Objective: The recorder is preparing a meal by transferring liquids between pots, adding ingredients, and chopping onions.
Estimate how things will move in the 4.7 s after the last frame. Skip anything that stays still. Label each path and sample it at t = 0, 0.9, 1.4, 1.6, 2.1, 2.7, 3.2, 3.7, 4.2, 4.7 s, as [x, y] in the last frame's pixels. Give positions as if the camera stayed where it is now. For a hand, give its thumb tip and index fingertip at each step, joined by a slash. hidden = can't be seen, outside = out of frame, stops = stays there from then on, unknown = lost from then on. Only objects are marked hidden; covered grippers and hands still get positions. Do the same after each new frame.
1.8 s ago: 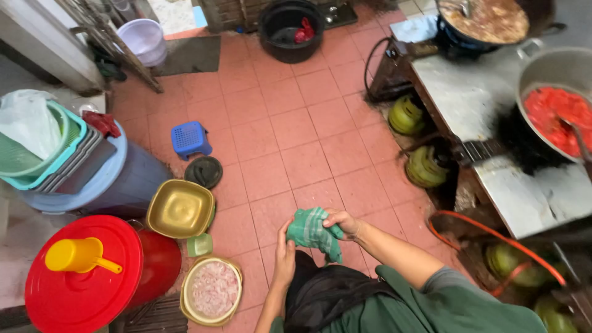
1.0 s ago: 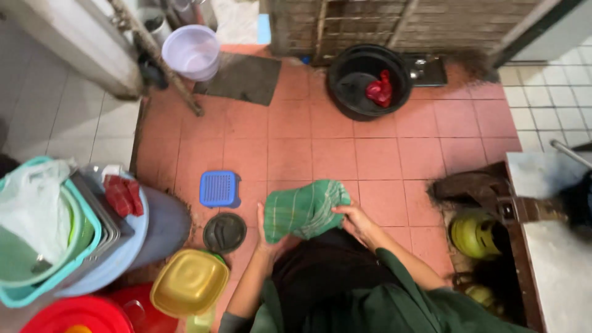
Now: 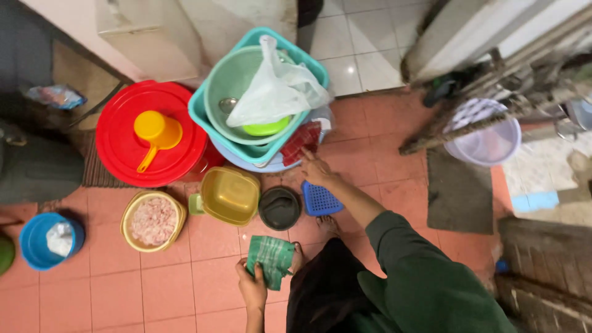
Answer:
green checked cloth: [270, 259] [217, 272] outside outside outside outside outside outside outside outside
red checked cloth: [302, 142] [243, 194] [149, 262] [112, 276] [21, 273] outside outside outside outside outside
left hand: [259, 259]/[252, 257] [220, 292]/[215, 297] outside outside outside outside outside outside outside outside
right hand: [299, 172]/[297, 153] [244, 161]/[216, 184] [136, 241]/[117, 269] [124, 251]/[105, 276] [13, 262]/[7, 277] outside outside outside outside outside

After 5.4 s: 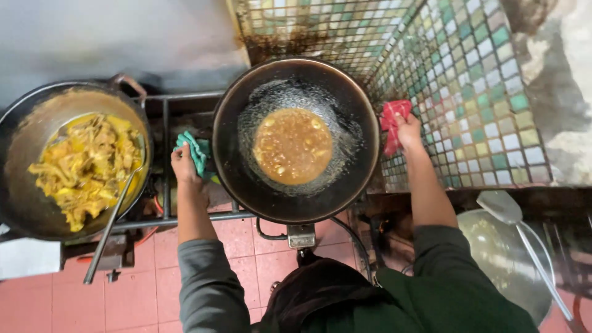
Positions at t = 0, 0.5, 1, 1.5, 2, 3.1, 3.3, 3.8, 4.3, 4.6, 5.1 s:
green checked cloth: [193, 152] [171, 214] outside outside outside outside outside outside outside outside outside
red checked cloth: [394, 123] [410, 180] [460, 273] [485, 238] [490, 220] outside outside outside outside hidden hidden
black two-handled wok: [296, 141] [287, 194] [329, 304] [389, 313] [420, 318] [419, 320] [417, 318] [410, 311] [404, 303] outside outside
long metal spatula with dark grip: [527, 248] [527, 248] [527, 248] [527, 248] [527, 248] [527, 248] [527, 248] [527, 248] [527, 248] [527, 248] [558, 280]
left hand: [183, 142]/[186, 145] [159, 196]/[173, 188] [200, 331]/[208, 316] outside outside outside unknown
right hand: [397, 112]/[393, 111] [404, 166]/[401, 163] [446, 242]/[446, 237] [469, 219]/[470, 216] [477, 206]/[476, 200] outside outside outside outside [552, 310]/[566, 291] outside

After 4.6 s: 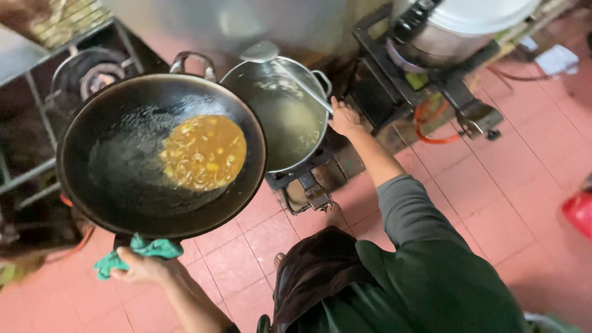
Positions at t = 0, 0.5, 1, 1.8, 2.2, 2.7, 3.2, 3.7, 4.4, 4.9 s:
green checked cloth: [139, 253] [144, 251] [148, 241] [165, 231] [164, 235] [167, 233] [162, 239] [152, 249] stops
black two-handled wok: [161, 157] [160, 156] [168, 156] [183, 149] [184, 152] [188, 151] [185, 155] [169, 161] stops
long metal spatula with dark grip: [298, 80] [283, 82] [225, 132] [276, 113] [227, 116] [301, 115] [219, 158] [223, 131] [292, 123] [238, 126]
left hand: [120, 249]/[111, 254] [129, 247]/[126, 251] [140, 232]/[138, 240] [163, 221]/[163, 230] [162, 224]/[162, 233] [166, 224]/[166, 232] [159, 232]/[157, 238] [151, 240]/[150, 248] [155, 237]/[158, 244] [151, 235]/[155, 244]
right hand: [332, 120]/[336, 98] [336, 116]/[331, 99] [283, 134]/[270, 125] [334, 114]/[319, 107] [291, 124]/[272, 115] [357, 119]/[338, 110] [282, 175]/[269, 163] [288, 147]/[276, 137] [356, 110]/[336, 107] [300, 126]/[284, 117]

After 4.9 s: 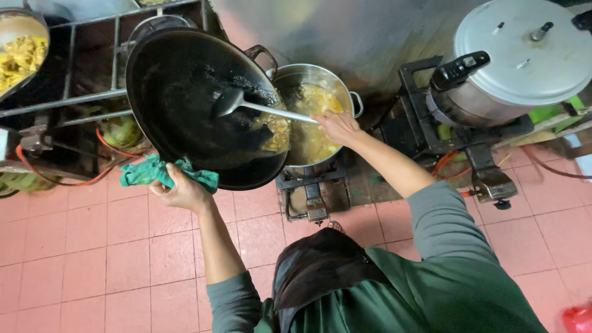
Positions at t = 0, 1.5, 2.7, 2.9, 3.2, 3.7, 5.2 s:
green checked cloth: [168, 174] [166, 171] [167, 176] [166, 179] [166, 177] [165, 182] outside
black two-handled wok: [208, 109] [208, 105] [206, 106] [206, 108] [208, 107] [203, 108] [22, 162]
long metal spatula with dark grip: [273, 111] [353, 102] [291, 142] [341, 131] [359, 113] [373, 147] [201, 140]
left hand: [169, 164]/[169, 172] [167, 166]/[165, 174] [165, 169]/[164, 176] [165, 172]/[163, 181] [163, 171]/[161, 181] [158, 175]/[155, 180] outside
right hand: [326, 127]/[315, 115] [406, 112]/[392, 102] [343, 143]/[331, 134] [399, 129]/[384, 121] [402, 134]/[396, 120] [421, 162]/[412, 149] [236, 176]/[236, 163]

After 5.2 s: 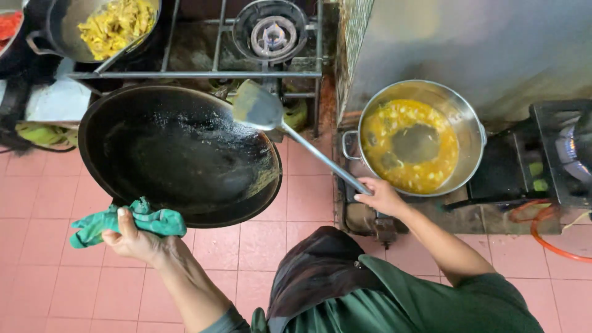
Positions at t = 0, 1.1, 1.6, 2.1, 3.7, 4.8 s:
green checked cloth: [128, 223] [187, 27] [206, 54] [210, 99] outside hidden
black two-handled wok: [180, 155] outside [260, 6] [268, 3] stops
long metal spatula with dark grip: [305, 144] [300, 28] [280, 48] [286, 39] stops
left hand: [122, 208]/[116, 216] [181, 14]/[181, 12] [191, 40]/[197, 45] [223, 103]/[215, 107] outside unknown
right hand: [358, 197]/[356, 182] [310, 68]/[317, 59] [282, 76]/[289, 72] [321, 145]/[327, 144] outside outside

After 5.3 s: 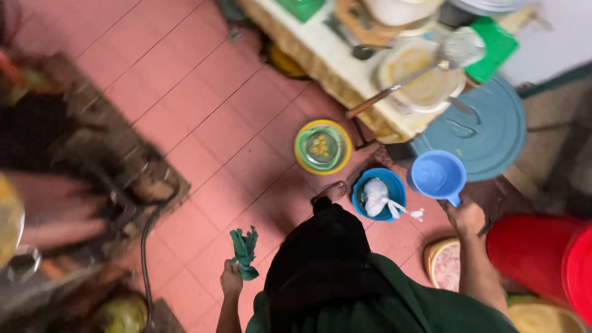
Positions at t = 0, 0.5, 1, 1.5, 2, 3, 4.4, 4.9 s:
green checked cloth: [244, 252] outside outside outside outside outside outside outside
blue plastic water dipper: [438, 176] [247, 197] outside outside outside outside outside outside
left hand: [238, 259]/[235, 259] outside outside outside outside outside outside outside
right hand: [440, 198]/[456, 198] [277, 199]/[281, 187] outside outside outside outside outside outside

